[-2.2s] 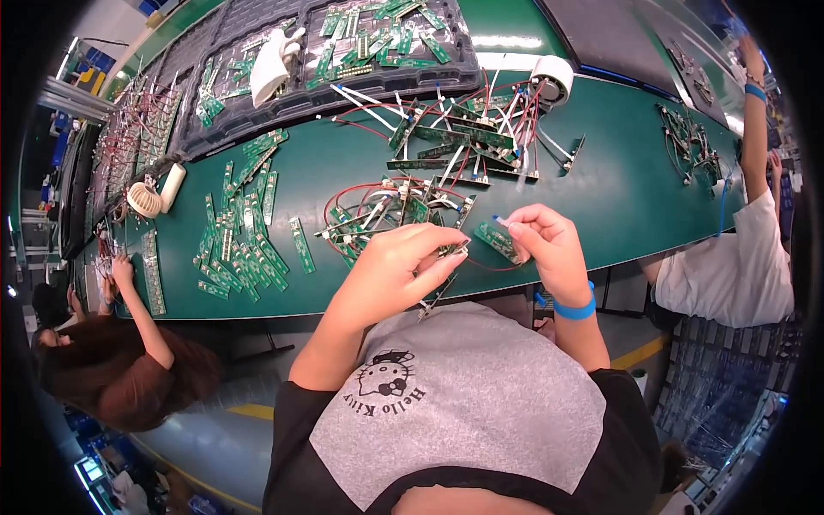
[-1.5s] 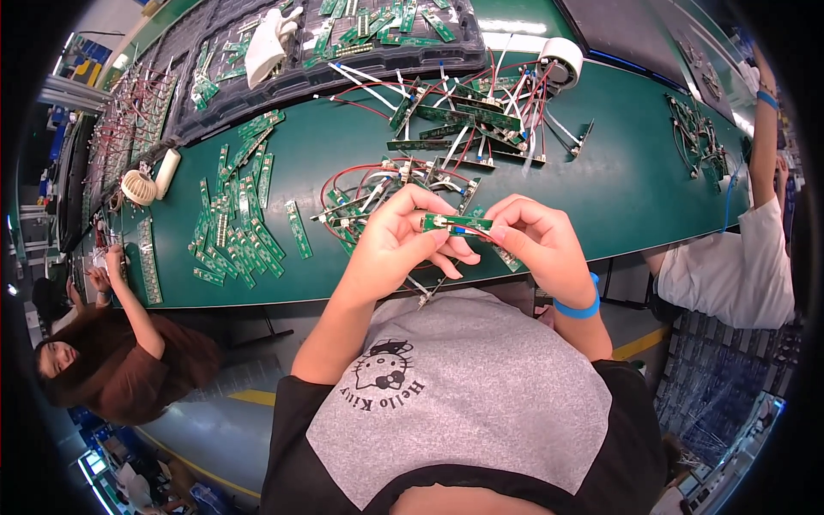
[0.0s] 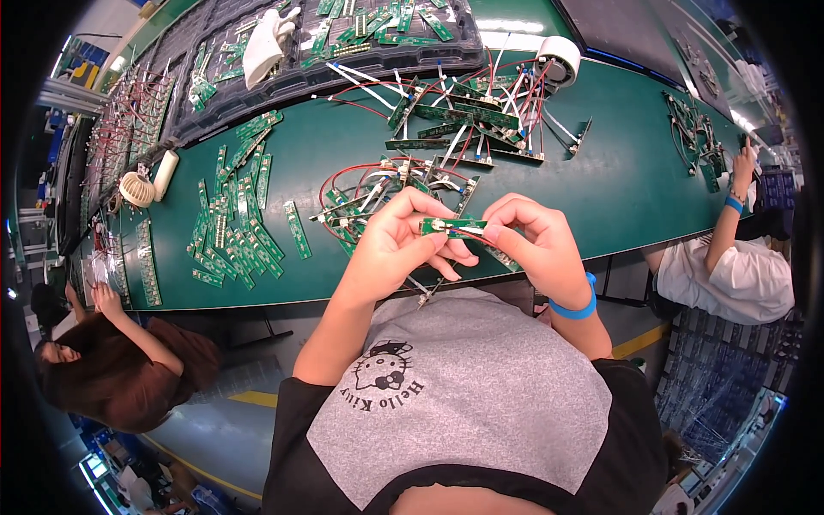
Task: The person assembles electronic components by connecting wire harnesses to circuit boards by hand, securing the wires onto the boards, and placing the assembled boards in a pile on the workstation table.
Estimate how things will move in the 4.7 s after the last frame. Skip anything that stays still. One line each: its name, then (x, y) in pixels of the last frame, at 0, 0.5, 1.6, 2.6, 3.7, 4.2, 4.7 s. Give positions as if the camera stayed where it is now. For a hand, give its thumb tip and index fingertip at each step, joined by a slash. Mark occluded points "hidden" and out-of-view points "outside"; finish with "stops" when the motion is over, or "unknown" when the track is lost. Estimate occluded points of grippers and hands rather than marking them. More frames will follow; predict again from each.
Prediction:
narrow green circuit board: hidden hidden hidden hidden (260, 145) (333, 154) (476, 190)
green circuit board with red wire and ribbon cable: hidden hidden hidden hidden (540, 180) (472, 172) (515, 254)
left hand: (443, 233)/(447, 215) (444, 234)/(446, 217) (446, 236)/(447, 219) (348, 217)/(341, 203) (276, 177)/(261, 177) (338, 171)/(319, 173) (480, 207)/(476, 181)
right hand: (490, 233)/(490, 234) (485, 233)/(485, 234) (485, 236)/(487, 234) (547, 130)/(549, 120) (569, 158)/(542, 154) (533, 179)/(505, 177) (506, 197)/(488, 195)

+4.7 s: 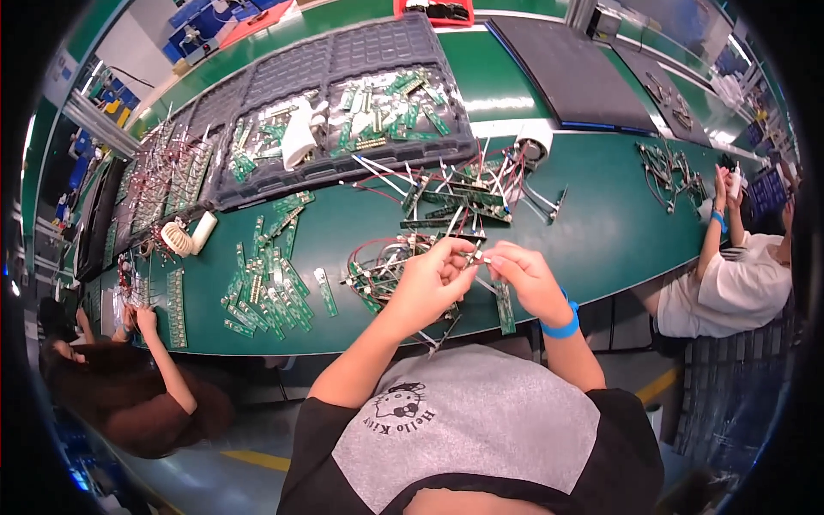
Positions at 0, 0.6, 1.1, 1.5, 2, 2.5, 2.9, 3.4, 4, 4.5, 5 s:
narrow green circuit board: (471, 259) (473, 264) (475, 271) (472, 280) (462, 300) (450, 310) (458, 301) (476, 309) (458, 282) (460, 278) (447, 287)
green circuit board with red wire and ribbon cable: (505, 306) (500, 300) (500, 302) (498, 308) (500, 307) (495, 321) (493, 316) (503, 289) (499, 313) (496, 318) (482, 298)
left hand: (474, 271)/(471, 252) (472, 280)/(472, 257) (470, 286)/(473, 269) (465, 295)/(472, 277) (474, 288)/(469, 287) (469, 282)/(466, 289) (470, 289)/(467, 281) (478, 323)/(482, 302) (449, 275)/(451, 271) (449, 272)/(451, 260) (442, 285)/(439, 273)
right hand: (494, 262)/(481, 263) (486, 268)/(492, 271) (489, 275)/(497, 278) (486, 282)/(493, 284) (484, 285)/(492, 286) (491, 288)/(477, 293) (495, 282)/(488, 286) (507, 256)/(508, 254) (484, 290)/(484, 289) (481, 288)/(480, 291) (463, 298)/(469, 299)

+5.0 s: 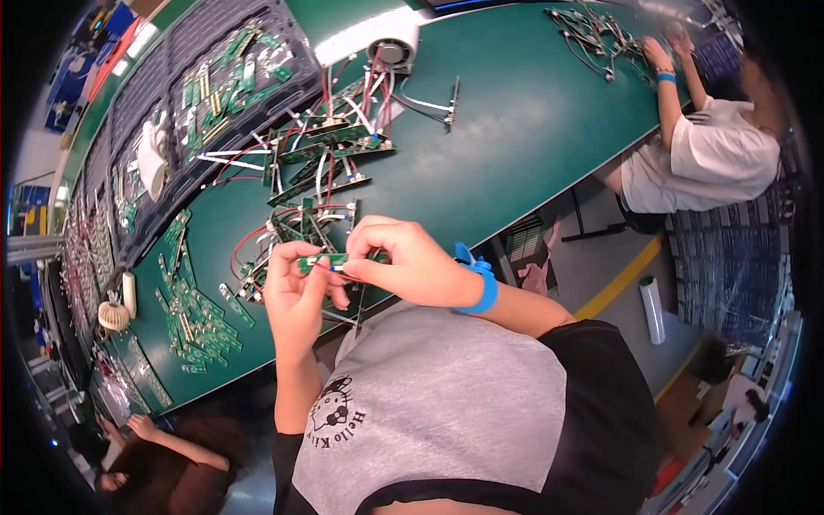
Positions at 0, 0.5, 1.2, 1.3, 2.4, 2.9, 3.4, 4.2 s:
narrow green circuit board: (328, 263) (341, 252) (341, 255) (343, 255) (346, 267) (311, 256) hidden hidden
green circuit board with red wire and ribbon cable: (376, 259) (402, 277) (390, 276) (390, 276) (388, 259) (327, 271) hidden hidden
green circuit board with red wire and ribbon cable: (453, 103) (453, 103) (453, 103) (453, 103) (453, 103) (453, 103) (450, 123) (445, 160)
left hand: (322, 262)/(314, 249) (334, 260)/(337, 237) (337, 263)/(338, 240) (341, 265)/(339, 241) (350, 265)/(351, 258) (299, 269)/(301, 246) (244, 292)/(235, 266) (242, 291)/(233, 303)
right hand: (351, 269)/(360, 267) (371, 254)/(373, 255) (366, 255)/(370, 258) (367, 255)/(371, 258) (364, 267)/(370, 263) (359, 258)/(342, 230) (433, 110)/(433, 89) (478, 120)/(458, 136)

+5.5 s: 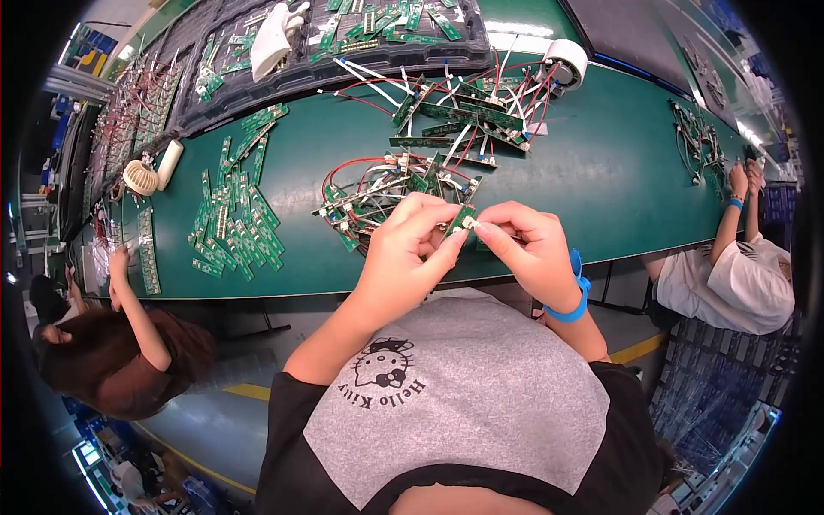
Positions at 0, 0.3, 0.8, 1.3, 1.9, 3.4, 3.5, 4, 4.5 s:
narrow green circuit board: (460, 223) (457, 220) (464, 211) (461, 214) (459, 216) (477, 192) (482, 201) (464, 227) hidden
green circuit board with red wire and ribbon cable: (512, 234) (516, 234) (479, 237) (477, 244) (474, 247) (500, 299) (514, 283) (530, 220) (533, 232)
left hand: (459, 233)/(459, 213) (461, 233)/(456, 207) (458, 232)/(455, 210) (459, 236)/(455, 217) (453, 240)/(455, 215) (461, 212)/(470, 202) (470, 217)/(476, 203) (458, 238)/(482, 210) (460, 260)/(476, 244)
right hand: (481, 231)/(478, 227) (482, 225)/(481, 222) (471, 218)/(477, 226) (473, 224)/(478, 230) (470, 226)/(476, 234) (491, 270)/(468, 271) (493, 264)/(473, 261) (529, 204)/(529, 188) (546, 198)/(539, 188)

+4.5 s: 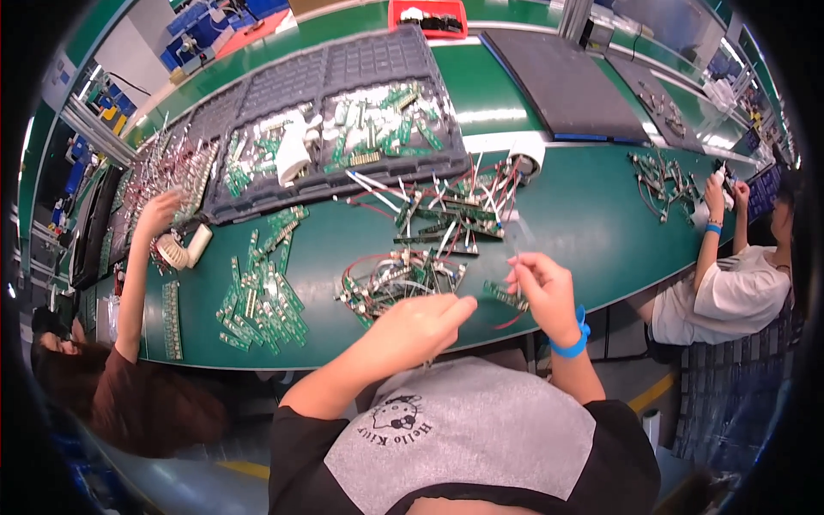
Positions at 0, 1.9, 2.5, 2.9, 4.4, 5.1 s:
green circuit board with red wire and ribbon cable: (505, 295) (490, 316) (491, 316) (491, 316) hidden hidden
narrow green circuit board: hidden hidden hidden hidden (281, 293) (353, 288)
green circuit board with red wire and ribbon cable: hidden hidden hidden hidden (491, 187) (507, 230)
left hand: (453, 324)/(464, 310) (437, 291)/(442, 274) unknown
right hand: (518, 269)/(512, 262) (482, 293)/(479, 299) unknown

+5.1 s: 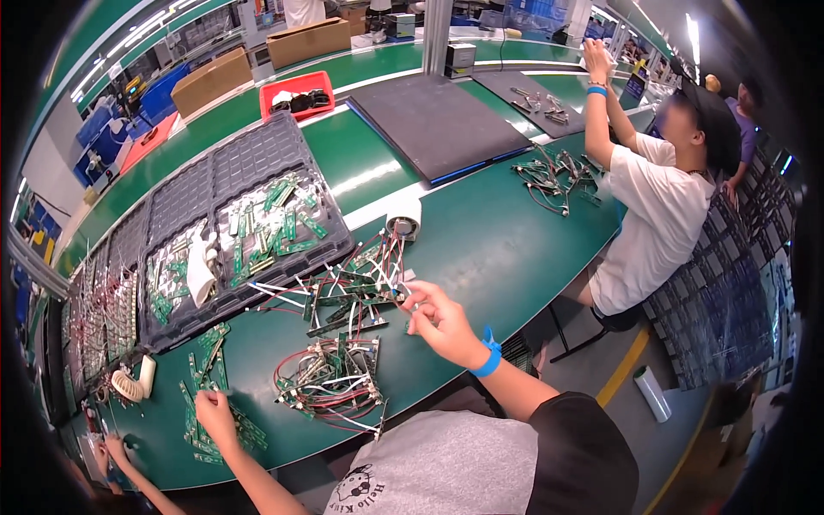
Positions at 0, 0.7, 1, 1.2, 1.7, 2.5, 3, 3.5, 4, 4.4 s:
narrow green circuit board: (286, 390) (364, 359) (360, 357) (366, 355) (384, 346) (390, 341) (393, 332) (398, 322) hidden hidden
green circuit board with red wire and ribbon cable: (402, 296) (382, 362) (385, 376) (399, 382) (407, 368) (405, 357) (404, 350) (406, 349) (416, 355) (438, 358)
left hand: (217, 392)/(214, 403) (368, 367)/(364, 352) (369, 361)/(361, 349) (375, 357)/(365, 344) (390, 355)/(381, 335) (390, 358)/(386, 326) (392, 353)/(388, 315) (393, 337)/(392, 316) (389, 341)/(408, 303) (393, 338)/(419, 312)
right hand: (417, 315)/(409, 285) (387, 356)/(372, 347) (388, 359)/(378, 355) (385, 358)/(382, 360) (396, 345)/(391, 342) (398, 341)/(400, 344) (400, 333)/(401, 339) (406, 324)/(406, 331) (414, 333)/(406, 331) (410, 341)/(405, 358)

